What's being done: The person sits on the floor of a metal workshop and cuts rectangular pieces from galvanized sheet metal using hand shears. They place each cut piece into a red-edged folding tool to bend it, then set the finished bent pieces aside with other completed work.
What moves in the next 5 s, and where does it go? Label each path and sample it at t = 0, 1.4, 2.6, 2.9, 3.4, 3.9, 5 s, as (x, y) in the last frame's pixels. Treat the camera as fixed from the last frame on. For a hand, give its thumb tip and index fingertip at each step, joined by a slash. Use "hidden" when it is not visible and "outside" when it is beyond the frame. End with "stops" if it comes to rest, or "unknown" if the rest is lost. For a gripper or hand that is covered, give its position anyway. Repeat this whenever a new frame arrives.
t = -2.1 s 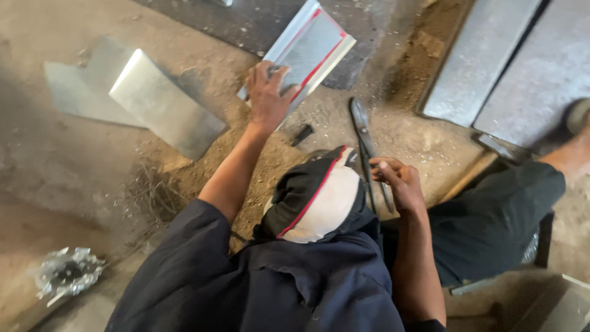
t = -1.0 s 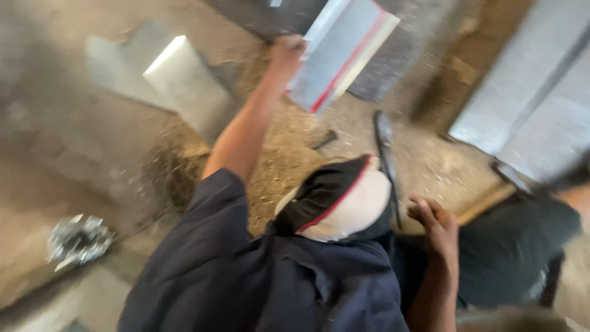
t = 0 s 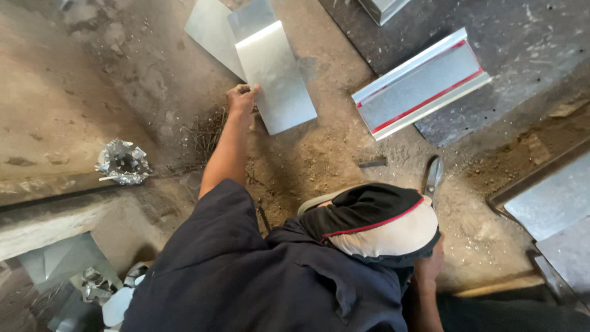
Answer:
long metal hand shears: (431, 183) (426, 182) (489, 222) (500, 248) (491, 233) (492, 231) (486, 225)
curved galvanized sheet: (275, 78) (213, 101) stops
blue-grey galvanized sheet: (252, 18) (258, 39) (543, 86) (559, 122) (560, 143) (553, 150) (520, 177)
left hand: (264, 78)/(260, 81) (305, 72)/(278, 43) (521, 91)/(537, 75) (551, 121)/(568, 97) (541, 141)/(561, 121) (520, 167)/(541, 151) (507, 181)/(532, 160)
right hand: (413, 234)/(434, 228) (414, 243)/(421, 233) (424, 243)/(424, 232) (426, 256)/(431, 241) (426, 246)/(418, 242) (427, 246)/(417, 251) (427, 244)/(417, 253)

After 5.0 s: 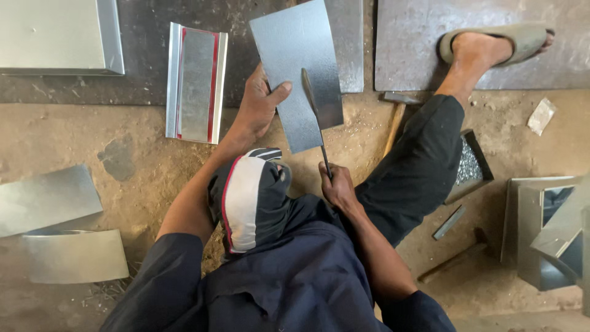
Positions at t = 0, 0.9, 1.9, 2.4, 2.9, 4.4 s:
long metal hand shears: (316, 120) (314, 104) (327, 173) stops
blue-grey galvanized sheet: (297, 74) (303, 106) (297, 117) (309, 111) (285, 106) (301, 121)
left hand: (290, 85)/(286, 59) (301, 119)/(301, 100) (295, 111)/(296, 101) (308, 108)/(306, 99) (270, 70)/(270, 64) (262, 91)/(263, 78)
right hand: (320, 164)/(326, 176) (324, 167)/(317, 161) (334, 134)/(346, 129) (308, 133)/(308, 119) (312, 145)/(313, 156) (336, 135)/(333, 140)

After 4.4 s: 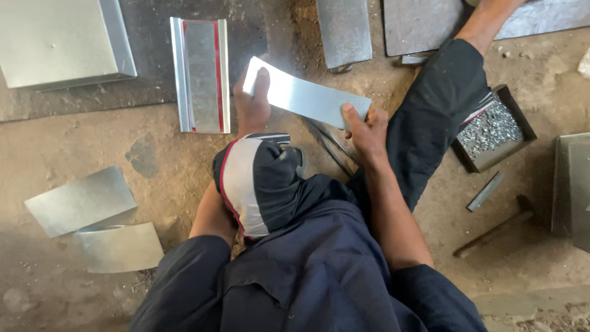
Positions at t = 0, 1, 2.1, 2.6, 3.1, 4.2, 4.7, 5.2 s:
red-edged metal folding tool: (201, 76) (201, 76) (201, 76) (201, 76) (201, 76) (202, 73) (200, 71) (193, 64)
long metal hand shears: (327, 143) (327, 143) (327, 143) (327, 143) (284, 112) (288, 117) stops
blue-grey galvanized sheet: (308, 96) (295, 97) (311, 101) (190, 67) (203, 69) (205, 76) (202, 72) (191, 65)
left hand: (265, 70)/(265, 56) (294, 98)/(285, 74) (296, 103)/(295, 100) (207, 86)/(195, 66) (201, 79)/(188, 51) (199, 80)/(178, 59) (189, 71)/(190, 86) (172, 63)/(182, 76)
right hand: (346, 105)/(345, 112) (337, 107)/(338, 123) (338, 106)/(340, 121) (307, 127)/(304, 131) (340, 145)/(339, 150) (346, 147)/(345, 151) (351, 145)/(349, 150) (351, 144)/(350, 148)

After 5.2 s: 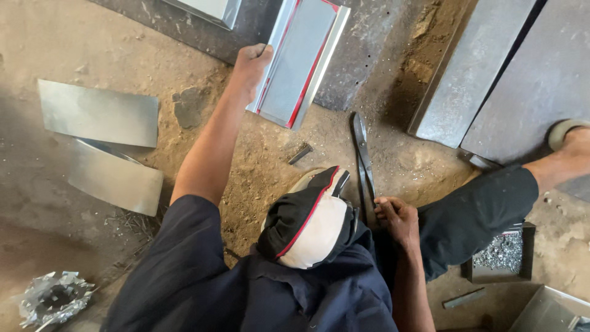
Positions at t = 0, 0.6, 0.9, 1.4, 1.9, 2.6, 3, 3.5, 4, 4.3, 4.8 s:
long metal hand shears: (363, 164) (364, 146) (363, 143) (363, 138) (363, 130) (399, 154) (389, 152) (395, 149) (397, 150) (398, 147) (402, 142)
wide pale galvanized sheet: (100, 113) (100, 113) (100, 113) (88, 105) (117, 49) (394, 37) (384, 36) (424, 72) (427, 74) (430, 75) (432, 89)
left hand: (276, 41)/(276, 58) (269, 49)/(267, 49) (115, 94)/(66, 109) (88, 106)/(83, 127) (87, 58)/(94, 55) (379, 70)/(380, 53) (374, 73)/(380, 75) (397, 98)/(400, 91) (400, 100)/(405, 96) (400, 102)/(404, 95) (400, 113)/(402, 102)
right hand: (382, 200)/(377, 201) (396, 194)/(397, 199) (395, 195)/(395, 189) (368, 181)/(370, 179) (372, 169)/(373, 173) (375, 198)/(368, 187) (366, 200)/(363, 188) (371, 192)/(372, 176) (374, 188)/(369, 177) (375, 188)/(368, 200) (378, 181)/(372, 187)

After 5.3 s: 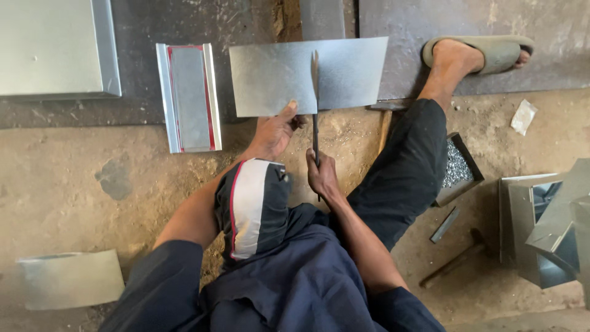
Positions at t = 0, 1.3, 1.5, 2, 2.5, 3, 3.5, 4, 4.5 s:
long metal hand shears: (315, 115) (303, 141) (300, 128) (303, 129) (308, 124) (307, 131) (310, 133) (299, 156) (301, 180)
wide pale galvanized sheet: (307, 77) (235, 28) (268, 44) (279, 56) (291, 68) (291, 91) (293, 108) (270, 114) (268, 113)
left hand: (293, 103)/(293, 96) (223, 79)/(227, 56) (258, 60)/(253, 50) (270, 73)/(268, 55) (279, 87)/(279, 69) (287, 114)/(288, 101) (295, 130)/(295, 118) (267, 108)/(272, 100) (265, 105)/(263, 91)
right hand: (309, 149)/(314, 165) (302, 176)/(302, 165) (306, 170)/(303, 160) (309, 169)/(306, 165) (310, 166)/(310, 173) (309, 163)/(309, 170) (309, 158)/(308, 163) (297, 170)/(309, 181) (301, 137)/(303, 128)

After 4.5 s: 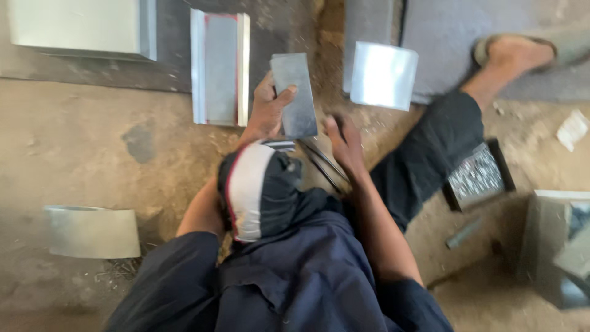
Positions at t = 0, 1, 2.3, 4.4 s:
wide pale galvanized sheet: (294, 94) (317, 127) (266, 87) hidden
shiny square metal piece: (383, 76) (383, 76) (383, 76) (253, 94)
left hand: (293, 85)/(292, 71) (310, 108)/(314, 89) (258, 85)/(256, 83) (271, 124)/(246, 89)
right hand: (325, 123)/(328, 114) (319, 129)/(321, 141) (299, 131)/(300, 133) (311, 167)/(314, 151)

